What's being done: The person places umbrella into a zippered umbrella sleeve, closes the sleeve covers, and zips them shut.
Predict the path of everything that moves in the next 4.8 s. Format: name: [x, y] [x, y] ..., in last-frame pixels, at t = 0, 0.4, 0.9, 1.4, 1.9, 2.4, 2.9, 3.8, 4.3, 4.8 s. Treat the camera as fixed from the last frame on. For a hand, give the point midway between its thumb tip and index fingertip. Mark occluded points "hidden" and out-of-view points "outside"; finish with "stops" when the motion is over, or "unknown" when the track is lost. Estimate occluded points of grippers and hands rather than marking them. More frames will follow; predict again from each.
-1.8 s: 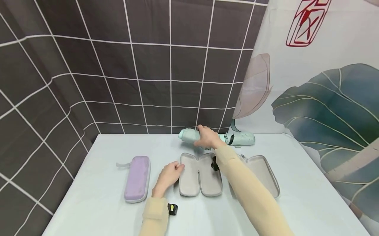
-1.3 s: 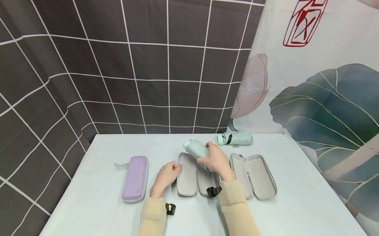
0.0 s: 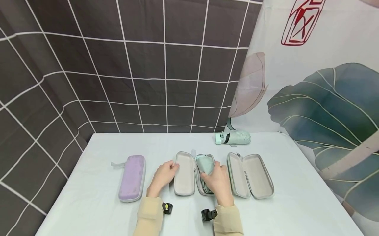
light green zippered umbrella case: [195, 174] [195, 174] [195, 174] [195, 174] [195, 174] [197, 173] [202, 173] [207, 173] stops
left hand: [177, 169] [178, 169] [177, 169] [178, 169] [179, 167] [183, 159] [193, 157] [211, 172] [211, 172] [197, 165]
right hand: [211, 169] [207, 168] [205, 172] [212, 163] [221, 167] [220, 169] [220, 169] [221, 169] [217, 167] [215, 163]

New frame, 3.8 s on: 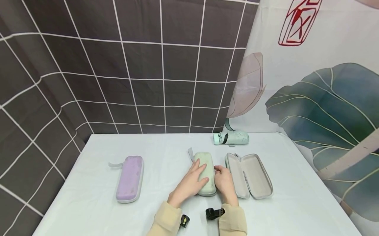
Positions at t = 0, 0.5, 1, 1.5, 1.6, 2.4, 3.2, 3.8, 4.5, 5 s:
light green zippered umbrella case: [205, 174] [205, 174] [204, 174] [205, 174] [205, 174] [205, 174] [196, 176] [190, 175] stops
left hand: [209, 172] [209, 172] [195, 166] [195, 172] [195, 172] [194, 172] [186, 177] [174, 176] [170, 172] [170, 171]
right hand: [219, 169] [215, 168] [213, 163] [203, 169] [203, 169] [205, 171] [202, 174] [193, 175] [194, 178] [197, 180]

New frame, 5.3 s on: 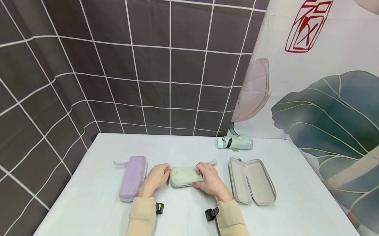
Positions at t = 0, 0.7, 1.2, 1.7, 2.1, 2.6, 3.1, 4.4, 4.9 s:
left hand: [171, 173] [170, 173] [170, 174] [170, 173] [171, 172] [172, 172] [174, 173] [177, 174] [179, 175]
right hand: [199, 181] [195, 179] [195, 178] [197, 177] [196, 177] [193, 176] [191, 177] stops

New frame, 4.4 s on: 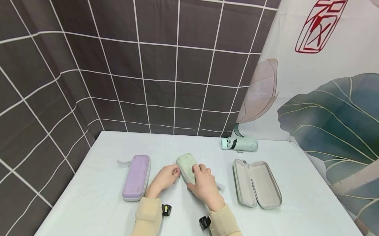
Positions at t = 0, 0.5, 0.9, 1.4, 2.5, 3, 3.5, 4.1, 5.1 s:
right hand: [192, 180] [193, 180] [193, 180] [193, 181] [193, 181] [193, 180] [192, 180] [192, 177] [196, 171]

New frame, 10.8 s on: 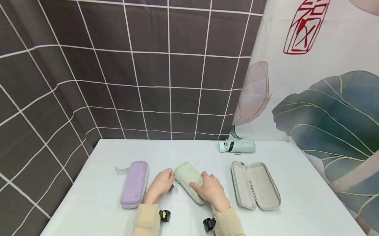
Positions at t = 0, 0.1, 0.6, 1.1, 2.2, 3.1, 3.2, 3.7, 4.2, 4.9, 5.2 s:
left hand: [175, 178] [176, 178] [177, 176] [181, 176] [184, 176] [182, 174] [181, 174] [176, 161] [208, 160] [227, 167] [232, 170]
right hand: [199, 181] [198, 181] [197, 180] [196, 182] [196, 182] [197, 184] [197, 184] [211, 171] [235, 149] [243, 140] [243, 140]

